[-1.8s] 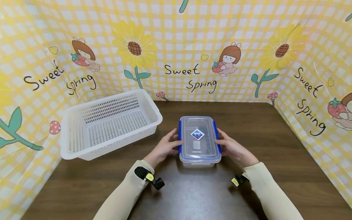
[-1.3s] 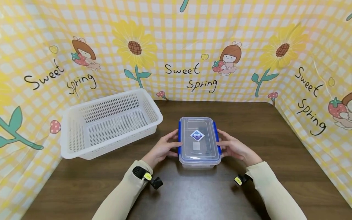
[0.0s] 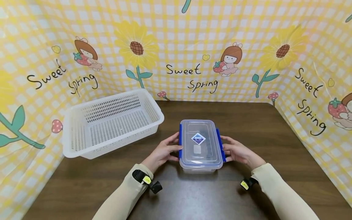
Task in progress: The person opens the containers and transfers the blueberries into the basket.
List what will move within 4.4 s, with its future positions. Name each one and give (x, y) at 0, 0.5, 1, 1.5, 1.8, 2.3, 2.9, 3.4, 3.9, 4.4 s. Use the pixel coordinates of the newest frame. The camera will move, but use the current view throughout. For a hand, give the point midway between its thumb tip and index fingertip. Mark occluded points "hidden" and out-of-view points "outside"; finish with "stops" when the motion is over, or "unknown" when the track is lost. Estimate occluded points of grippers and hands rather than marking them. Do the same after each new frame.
left hand: (176, 139) (176, 139) (176, 139) (178, 138) (177, 138) (174, 142) (170, 147) (174, 146) (176, 148) (176, 142)
right hand: (214, 142) (216, 138) (210, 140) (210, 140) (210, 140) (210, 141) (211, 141) (217, 147) (214, 152) (217, 147)

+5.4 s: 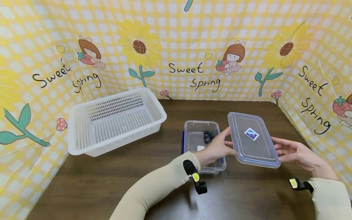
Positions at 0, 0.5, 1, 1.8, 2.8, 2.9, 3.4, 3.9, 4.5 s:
clear plastic lid with blue label: (253, 139) (259, 156) (258, 161) stops
blueberry: hidden (212, 159) (212, 159) (212, 159) (212, 159) (212, 159) (214, 158) (216, 158) (206, 130)
left hand: (230, 140) (245, 157) (241, 161) (216, 132) (205, 151) (206, 153) (209, 156) (211, 158) (198, 130)

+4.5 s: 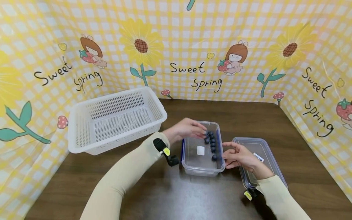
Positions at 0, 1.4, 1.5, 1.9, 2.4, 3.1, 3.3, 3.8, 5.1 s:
blueberry: (206, 131) (128, 107) (127, 109) (151, 116) stops
blueberry: (215, 158) (215, 158) (215, 158) (215, 158) (215, 158) (215, 158) (215, 158) (215, 158) (207, 130)
left hand: (199, 131) (122, 104) (121, 105) (120, 106) (148, 95) (194, 127) (200, 139) (209, 156) (200, 128)

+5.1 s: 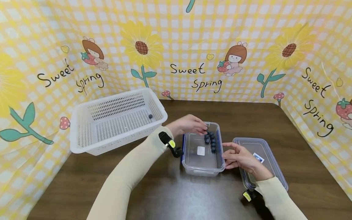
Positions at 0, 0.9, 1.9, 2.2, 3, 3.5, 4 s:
blueberry: (207, 130) (141, 96) (143, 108) stops
left hand: (200, 128) (137, 95) (125, 105) (136, 101) (187, 119) (203, 142) (207, 148)

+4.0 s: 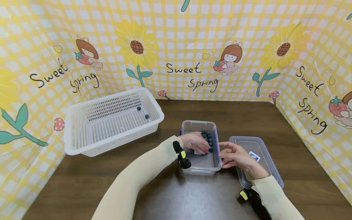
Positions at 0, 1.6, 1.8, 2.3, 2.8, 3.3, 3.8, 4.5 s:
blueberry: (210, 150) (169, 101) (155, 100) (132, 107) (137, 111) stops
left hand: (203, 147) (163, 103) (148, 99) (126, 104) (125, 105) (147, 98) (181, 113) (202, 141)

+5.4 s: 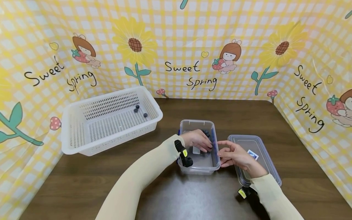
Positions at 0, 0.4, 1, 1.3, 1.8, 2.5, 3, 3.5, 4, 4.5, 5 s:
blueberry: (210, 149) (210, 139) (175, 103) (151, 100) (126, 108) (141, 113) stops
left hand: (206, 146) (202, 138) (168, 103) (145, 99) (123, 106) (128, 103) (161, 103) (189, 125) (197, 136) (199, 142) (202, 145)

